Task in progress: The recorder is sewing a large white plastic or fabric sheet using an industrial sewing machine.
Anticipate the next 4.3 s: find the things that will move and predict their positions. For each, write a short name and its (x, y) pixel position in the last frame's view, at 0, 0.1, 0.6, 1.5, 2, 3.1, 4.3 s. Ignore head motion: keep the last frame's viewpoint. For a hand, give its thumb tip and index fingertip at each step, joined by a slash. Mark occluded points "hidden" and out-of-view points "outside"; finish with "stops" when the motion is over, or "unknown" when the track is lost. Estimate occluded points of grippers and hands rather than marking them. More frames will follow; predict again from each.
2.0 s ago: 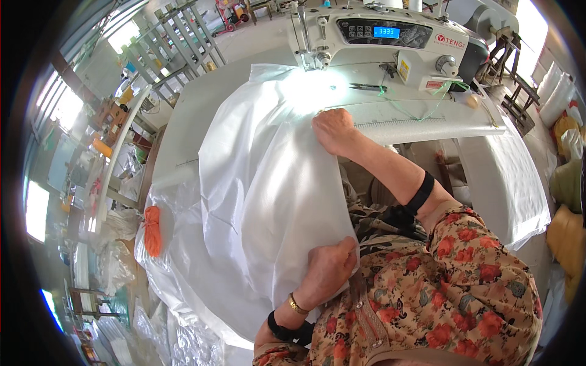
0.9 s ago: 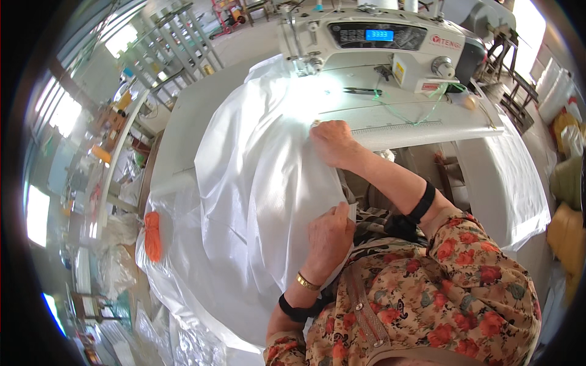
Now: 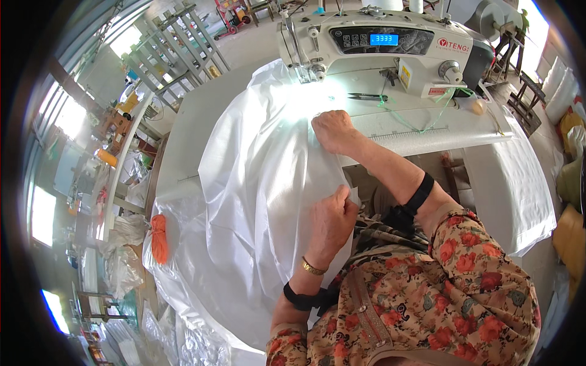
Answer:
large white woven plastic sheet: (270, 183) (270, 180) (262, 185) (272, 188) (274, 194) (292, 205) (288, 216)
left hand: (348, 202)/(344, 202) (346, 203)/(343, 203) (314, 152)/(283, 138) (330, 263)/(315, 247) (263, 307)/(261, 302) (295, 278)/(294, 271) (343, 250)/(325, 251)
right hand: (328, 134)/(326, 134) (327, 131)/(325, 133) (319, 135)/(316, 133) (353, 186)/(356, 174) (340, 194)/(333, 192) (373, 215)/(372, 221) (352, 253)/(353, 258)

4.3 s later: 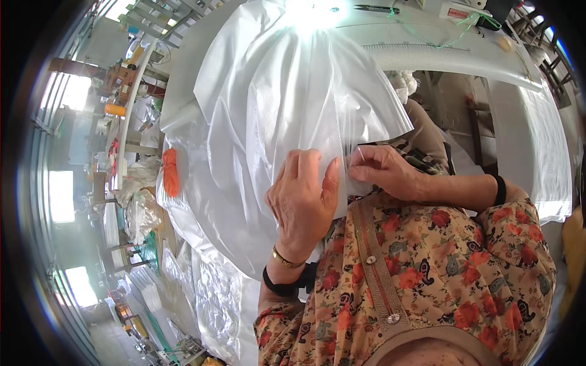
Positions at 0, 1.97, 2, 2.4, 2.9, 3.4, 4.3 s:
large white woven plastic sheet: (279, 124) (281, 123) (280, 123) (280, 126) (266, 134) (264, 138) (261, 85)
left hand: (341, 164)/(318, 163) (335, 173)/(334, 178) (334, 173)/(333, 178) (335, 166)/(336, 132) (347, 166)/(347, 125) (345, 164)/(346, 128) (313, 117)/(306, 122)
right hand: (353, 171)/(355, 177) (392, 150)/(407, 140) (403, 134)/(417, 129) (387, 120)/(390, 111) (365, 111)/(367, 103) (354, 136)/(341, 125) (248, 108)/(243, 105)

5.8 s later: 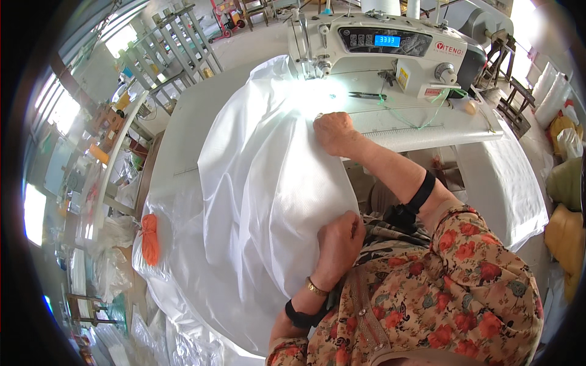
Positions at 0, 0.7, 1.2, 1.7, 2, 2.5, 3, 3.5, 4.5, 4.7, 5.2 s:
large white woven plastic sheet: (270, 188) (268, 187) (265, 187) (265, 187) (266, 188) (271, 180) (272, 172) (257, 177) (239, 173) (257, 179) (256, 195)
left hand: (360, 220)/(354, 225) (349, 192)/(344, 199) (340, 170)/(335, 178) (345, 166)/(345, 173) (340, 170)/(339, 177) (292, 168)/(272, 161) (230, 131)/(220, 123) (318, 140)/(315, 127) (292, 107)/(290, 101) (338, 157)/(322, 133) (315, 185)/(314, 177)
right hand: (328, 136)/(326, 134) (326, 134)/(327, 135) (324, 124)/(323, 123) (325, 124)/(330, 123) (329, 139)/(331, 131) (336, 155)/(339, 143) (334, 159)/(333, 149) (336, 168)/(335, 154) (318, 129)/(315, 128) (323, 123)/(323, 123) (322, 123)/(322, 115)

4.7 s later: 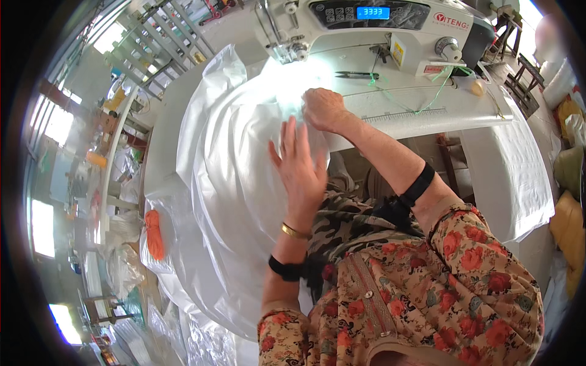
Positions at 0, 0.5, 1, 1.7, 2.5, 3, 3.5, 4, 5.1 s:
large white woven plastic sheet: (243, 174) (243, 191) (247, 192) (251, 183) (187, 187) (205, 186) (203, 175) (202, 175) (201, 168)
left hand: (323, 149)/(302, 124) (303, 176)/(300, 169) (324, 161)/(321, 162) (352, 186)/(350, 176) (267, 242)/(264, 232) (303, 155)/(297, 137) (279, 142)/(282, 137) (289, 125)/(289, 117) (299, 111)/(291, 110)
right hand: (308, 108)/(309, 108) (307, 108)/(308, 98) (311, 103)/(311, 101) (317, 107)/(317, 106) (301, 121)/(299, 117) (311, 121)/(307, 114) (301, 110)/(303, 111) (301, 92)/(301, 90) (305, 93)/(302, 88)

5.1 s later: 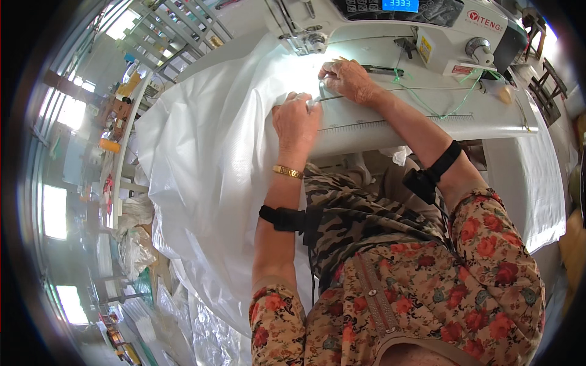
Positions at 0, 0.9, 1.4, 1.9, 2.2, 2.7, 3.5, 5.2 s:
large white woven plastic sheet: (215, 160) (215, 158) (234, 174) (247, 183) (244, 175) (229, 175) (231, 187) (241, 176)
left hand: (320, 105)/(310, 102) (310, 124)/(302, 119) (294, 213)/(274, 213) (214, 251)/(222, 232) (201, 245)/(212, 232) (303, 157)/(296, 147) (321, 119)/(319, 103) (339, 164)/(336, 150)
right hand: (326, 84)/(323, 79) (324, 91)/(312, 85) (331, 84)/(314, 77) (328, 145)/(333, 149) (316, 161)/(300, 172) (304, 198)/(306, 209) (328, 81)/(313, 83) (318, 94)/(317, 80)

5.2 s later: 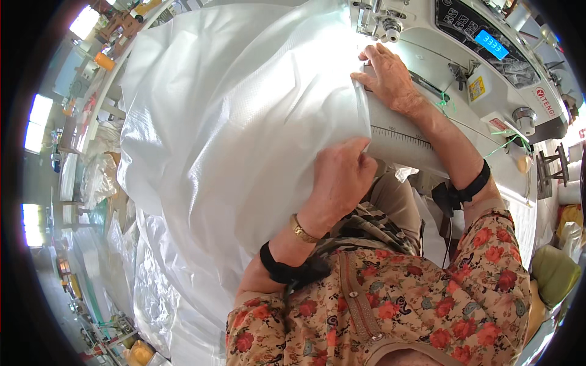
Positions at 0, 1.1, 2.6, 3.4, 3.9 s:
large white woven plastic sheet: (243, 128) (235, 120) (262, 90) (272, 146) (231, 149)
left hand: (361, 155)/(362, 139) (358, 118)/(353, 124) (194, 86)/(194, 77) (263, 247)/(261, 232) (266, 248)/(253, 234)
right hand: (358, 73)/(363, 59) (363, 72)/(369, 69) (353, 75)/(354, 72) (329, 188)/(326, 175) (226, 209)/(221, 193)

